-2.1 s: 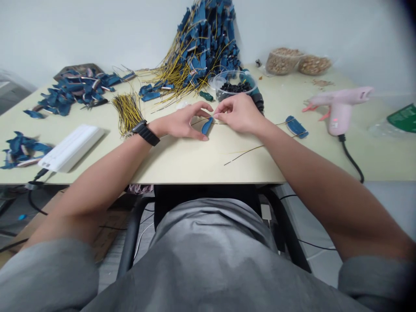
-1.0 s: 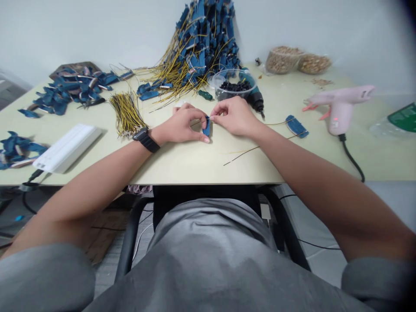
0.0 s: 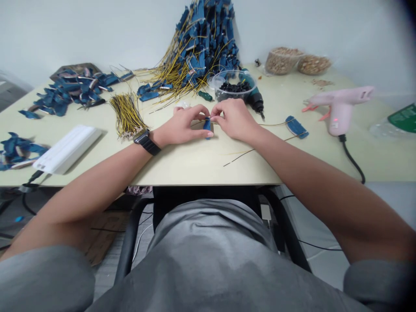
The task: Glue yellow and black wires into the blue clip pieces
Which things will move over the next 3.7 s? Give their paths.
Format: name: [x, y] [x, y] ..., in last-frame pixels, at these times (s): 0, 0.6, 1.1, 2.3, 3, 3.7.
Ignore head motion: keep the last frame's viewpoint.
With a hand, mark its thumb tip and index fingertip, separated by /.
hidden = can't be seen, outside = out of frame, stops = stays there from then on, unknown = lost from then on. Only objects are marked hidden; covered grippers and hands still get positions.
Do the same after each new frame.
left hand: [217, 138]/[208, 121] [216, 139]/[207, 124] [216, 139]/[207, 126] [213, 150]/[209, 121] [207, 147]/[207, 122] [209, 148]/[205, 124]

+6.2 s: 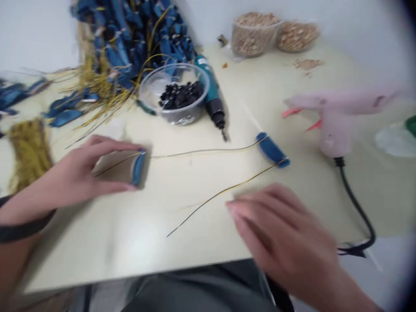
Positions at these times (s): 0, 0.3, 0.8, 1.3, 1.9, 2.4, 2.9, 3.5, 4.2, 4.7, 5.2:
blue clip piece with yellow and black wires: [138, 169] [142, 165] [152, 159] stops
left hand: [138, 182]/[141, 150] [146, 197]/[147, 142] [152, 194]/[152, 148] [156, 187]/[150, 150] [154, 189]/[151, 148] [151, 196]/[149, 151] [154, 190]/[147, 154] [156, 186]/[151, 143] [152, 187]/[153, 148] [150, 188]/[153, 151] [150, 188]/[150, 156]
right hand: [242, 209]/[234, 227] [168, 161]/[167, 167] [160, 144]/[158, 146] [156, 143]/[157, 148] stops

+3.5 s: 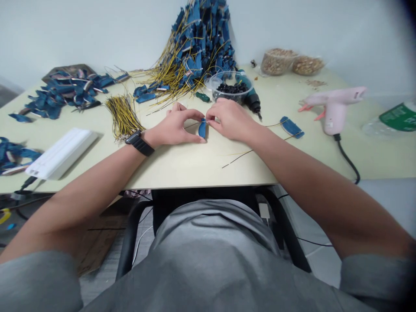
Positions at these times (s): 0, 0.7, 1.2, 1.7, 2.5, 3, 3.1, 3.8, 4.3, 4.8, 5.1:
left hand: [207, 146]/[203, 120] [206, 145]/[206, 122] [206, 144]/[206, 125] [205, 145]/[204, 127] [197, 149]/[199, 117] [196, 150]/[199, 125] [195, 150]/[199, 126] [201, 135]/[198, 119] [199, 140]/[200, 135] [197, 131]/[203, 123] [196, 129]/[205, 124]
right hand: [209, 119]/[207, 127] [209, 119]/[207, 126] [209, 120]/[206, 127] [208, 120]/[206, 126] [205, 126]/[203, 121] [205, 129]/[202, 127] [202, 130]/[200, 125] [202, 133]/[201, 123] [209, 129]/[202, 122] [209, 128]/[203, 123] [211, 124]/[208, 121]

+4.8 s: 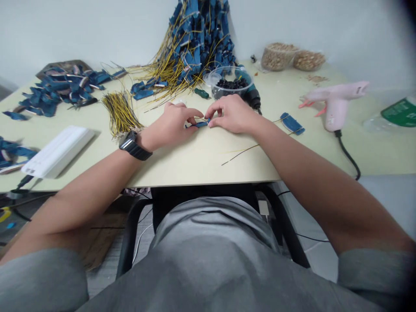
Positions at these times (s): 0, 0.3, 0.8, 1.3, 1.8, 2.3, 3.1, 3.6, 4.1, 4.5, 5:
blue clip piece with yellow and black wires: [198, 125] [198, 124] [198, 123] [198, 123] [198, 123] [199, 122] [199, 119] [202, 114] [218, 107] [213, 113] [209, 115]
left hand: [196, 128]/[202, 120] [195, 126]/[204, 121] [199, 125]/[208, 123] [199, 125]/[208, 124] [198, 124]/[204, 130] [199, 126]/[208, 124] [192, 124]/[201, 111] [204, 115]/[207, 104] [189, 96]/[176, 96] [201, 115]/[200, 107] [203, 120]/[200, 112]
right hand: [209, 125]/[202, 120] [211, 120]/[207, 118] [207, 121]/[206, 123] [210, 118]/[207, 123] [209, 120]/[202, 124] [205, 122]/[206, 120] [210, 113]/[211, 111] [197, 108]/[206, 115] [214, 101]/[220, 106] [208, 109]/[212, 118] [203, 107]/[209, 117]

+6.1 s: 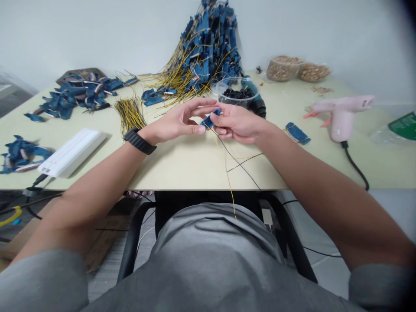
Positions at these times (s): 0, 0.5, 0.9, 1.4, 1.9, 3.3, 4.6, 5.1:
blue clip piece with yellow and black wires: [211, 120] [203, 111] [205, 111] [208, 108] [208, 108] [203, 108] [194, 117] [191, 121]
pink hot glue gun: [343, 110] [343, 110] [343, 110] [343, 110] [343, 110] [343, 110] [343, 110] [347, 102]
left hand: [216, 134]/[214, 110] [215, 128]/[192, 108] [210, 128]/[192, 110] [213, 122]/[195, 102] unknown
right hand: [195, 120]/[203, 113] [195, 114]/[209, 125] [195, 123]/[209, 128] [202, 118]/[211, 123] [203, 118]/[212, 122] [202, 103]/[215, 119] [350, 136]/[369, 136] [326, 121]/[332, 122]

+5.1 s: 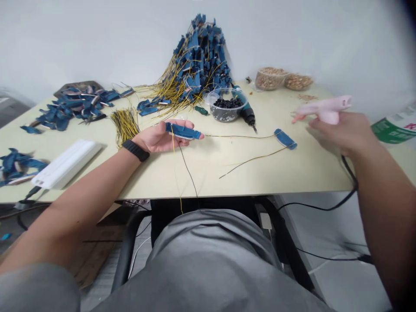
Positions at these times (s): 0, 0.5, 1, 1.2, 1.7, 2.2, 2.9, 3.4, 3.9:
pink hot glue gun: [326, 110] [276, 105] [218, 100] [217, 102] [216, 103] [216, 105] stops
left hand: [159, 123]/[187, 128] [167, 120]/[186, 129] [179, 102]/[189, 124] [181, 103]/[192, 125] [180, 118]/[191, 126] [180, 123]/[187, 131] [173, 123]/[186, 130] [171, 130]/[188, 132] [174, 132]/[189, 133]

